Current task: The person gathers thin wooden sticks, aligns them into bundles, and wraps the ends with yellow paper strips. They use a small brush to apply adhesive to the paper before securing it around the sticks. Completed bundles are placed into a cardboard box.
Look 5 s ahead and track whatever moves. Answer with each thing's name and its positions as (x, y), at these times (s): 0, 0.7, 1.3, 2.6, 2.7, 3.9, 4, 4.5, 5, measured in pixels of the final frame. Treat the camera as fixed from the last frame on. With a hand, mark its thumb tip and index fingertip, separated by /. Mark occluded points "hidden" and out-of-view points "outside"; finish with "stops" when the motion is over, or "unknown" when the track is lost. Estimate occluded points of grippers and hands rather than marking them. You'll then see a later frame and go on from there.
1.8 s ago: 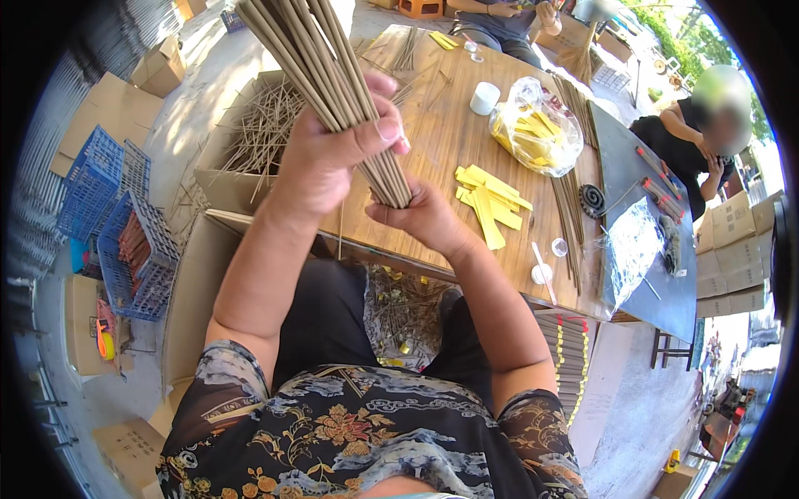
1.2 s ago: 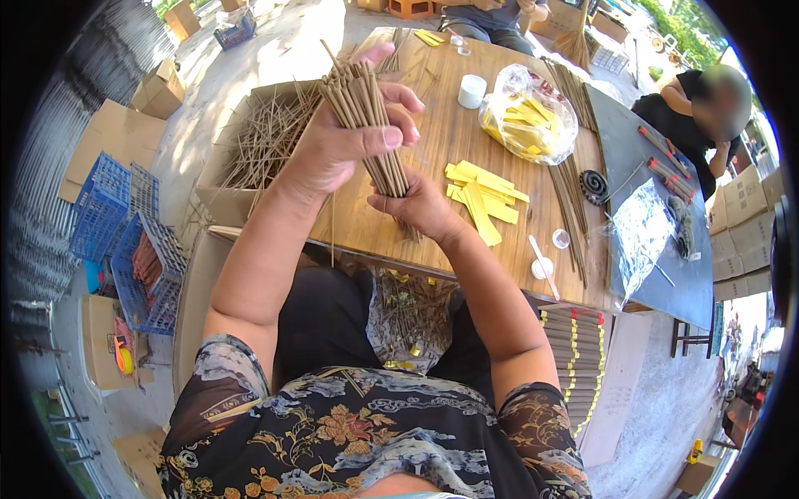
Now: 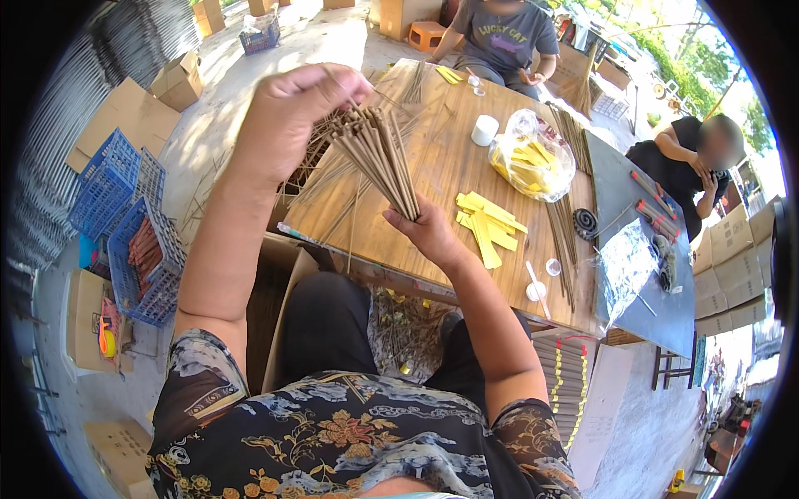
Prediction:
bundle of thin wooden sticks: (391, 172) (442, 160) (418, 150) (389, 154) (391, 155) (334, 116) (330, 117) (334, 107) (462, 57)
long thin wooden stick: (346, 95) (372, 131) (389, 156) hidden hidden hidden hidden hidden hidden
short broken stick piece: hidden hidden hidden hidden hidden hidden (435, 238) (339, 214) (363, 239)
right hand: (388, 214)/(391, 206) (408, 195)/(411, 196) (393, 190)/(399, 191) (380, 193)/(388, 177) (380, 194)/(387, 177) (464, 195)/(460, 188) (451, 220)/(450, 216) (354, 212)/(353, 199) (246, 332)/(223, 358)

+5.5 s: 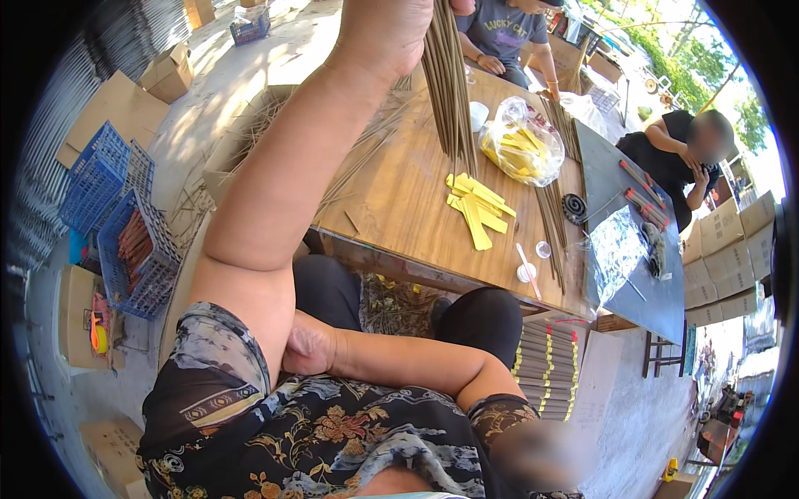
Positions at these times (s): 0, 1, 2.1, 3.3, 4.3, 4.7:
bundle of thin wooden sticks: (444, 69) (449, 112) (409, 138) (415, 143) (422, 177) (397, 204)
left hand: outside (494, 31)/(492, 33) (436, 108)/(433, 110) (447, 116)/(443, 109) (442, 151)/(449, 139) (404, 154)/(403, 162)
right hand: (248, 309)/(224, 322) (276, 320)/(277, 330) (416, 210)/(431, 198) (393, 199)/(407, 187) (403, 241)/(408, 240) (456, 250)/(444, 257)

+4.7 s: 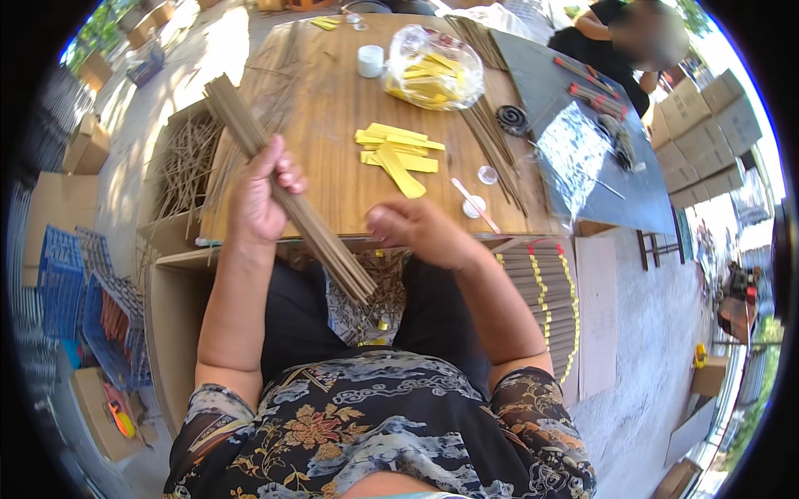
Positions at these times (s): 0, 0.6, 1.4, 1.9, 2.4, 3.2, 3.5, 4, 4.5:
bundle of thin wooden sticks: (290, 193) (316, 191) (313, 192) (251, 102) (300, 117) (308, 200) (308, 203) (299, 209) (303, 209)
left hand: (277, 139)/(280, 148) (316, 154)/(313, 156) (316, 157)/(312, 158) (297, 99)/(291, 96) (338, 122)/(331, 125) (299, 147)/(300, 159) (292, 150)/(295, 161) (278, 149)/(285, 163) (284, 157)/(292, 151)
right hand: (375, 216)/(369, 226) (504, 157)/(508, 155) (498, 162)/(496, 155) (407, 170)/(406, 156) (367, 199)/(368, 183) (314, 248)/(328, 251) (322, 252)/(331, 253) (316, 260)/(327, 261) (323, 266)/(335, 267)

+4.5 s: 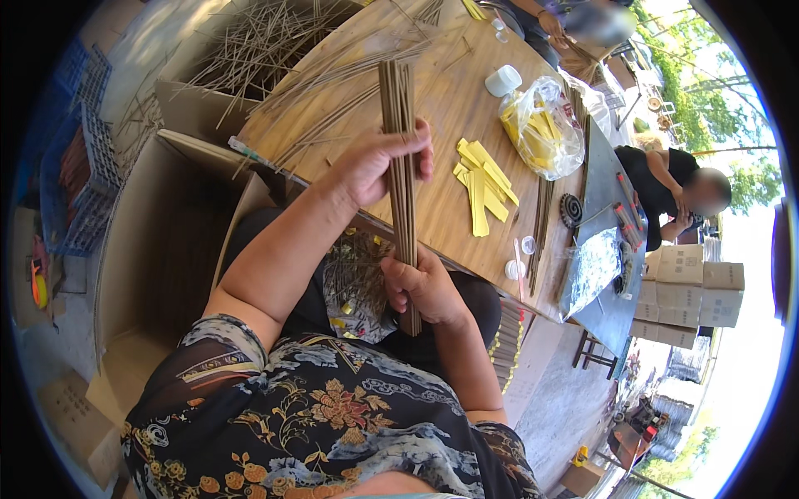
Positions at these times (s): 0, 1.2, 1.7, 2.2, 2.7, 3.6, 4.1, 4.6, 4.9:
bundle of thin wooden sticks: (403, 197) (416, 178) (415, 207) (419, 207) (404, 201) (395, 193) (387, 214) (377, 215) (394, 212)
thin wooden stick: hidden (395, 115) (173, 7) hidden hidden hidden hidden hidden hidden
left hand: (425, 134)/(429, 130) (409, 132)/(407, 133) (196, 1)/(201, 6) (452, 140)/(451, 150) (427, 137)/(418, 151) (420, 128)/(408, 149) (400, 113)/(393, 128) (383, 92)/(381, 113) (416, 132)/(409, 151)
right hand: (385, 264)/(394, 268) (414, 243)/(430, 245) (404, 270)/(415, 273) (403, 273)/(411, 277) (395, 268)/(398, 284) (375, 248)/(384, 253) (377, 266)/(378, 276) (369, 273)/(379, 281) (376, 261)/(383, 270)

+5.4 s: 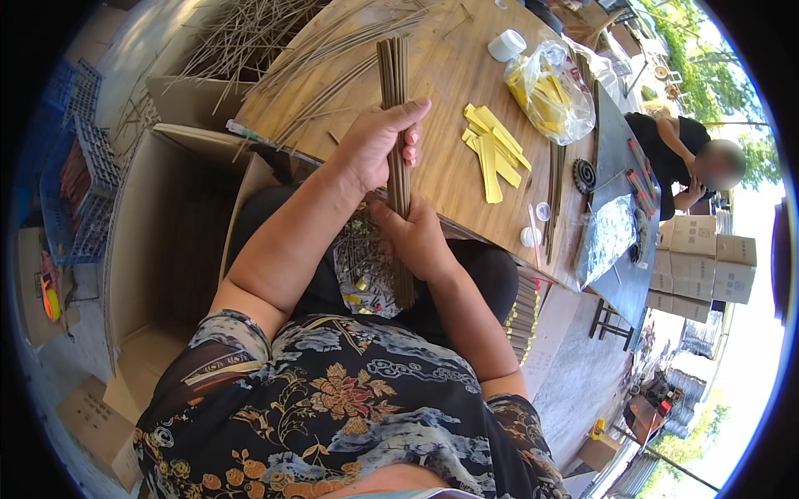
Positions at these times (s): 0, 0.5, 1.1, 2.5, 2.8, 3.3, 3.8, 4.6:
bundle of thin wooden sticks: (398, 172) (394, 184) (393, 177) (397, 186) (393, 182) (392, 181) (385, 182) (394, 177)
left hand: (423, 97)/(415, 118) (412, 91)/(404, 113) (416, 95)/(409, 113) (411, 89)/(406, 107) (409, 91)/(404, 109) (408, 85)/(394, 106) (391, 73)/(379, 88) (405, 87)/(401, 110)
right hand: (378, 206)/(383, 212) (376, 217)/(383, 227) (376, 216)/(384, 226) (383, 227)/(386, 236) (378, 223)/(387, 236) (381, 227)/(388, 232) (382, 225)/(388, 230) (383, 226)/(382, 235)

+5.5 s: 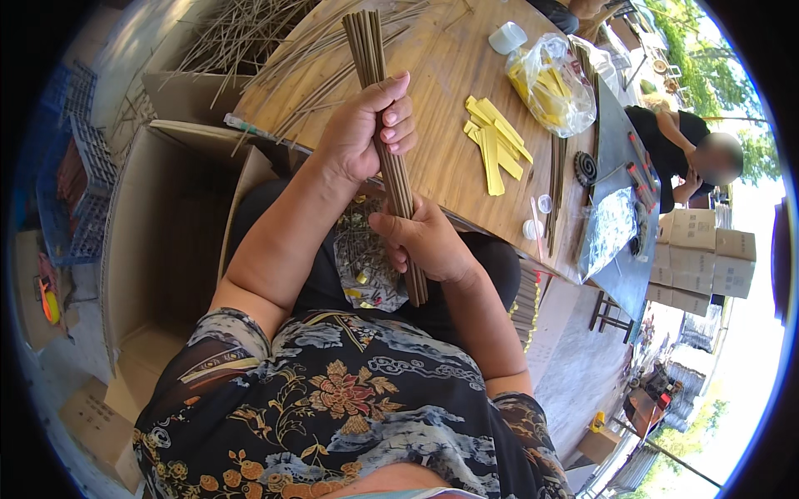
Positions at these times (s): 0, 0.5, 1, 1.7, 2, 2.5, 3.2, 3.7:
bundle of thin wooden sticks: (391, 160) (391, 160) (389, 150) (396, 161) (391, 151) (391, 151) (397, 153) (377, 110)
left hand: (398, 71)/(393, 98) (397, 76)/(391, 96) (406, 77)/(391, 97) (412, 84)/(399, 104) (414, 88)/(403, 99) (410, 86)/(403, 97) (421, 94)/(404, 119) (411, 83)/(393, 106)
right hand: (377, 218)/(386, 224) (376, 218)/(386, 223) (379, 212)/(397, 212) (376, 227)/(385, 229) (385, 206)/(404, 209) (377, 214)/(388, 219) (375, 214)/(393, 230) (395, 192)/(418, 190)

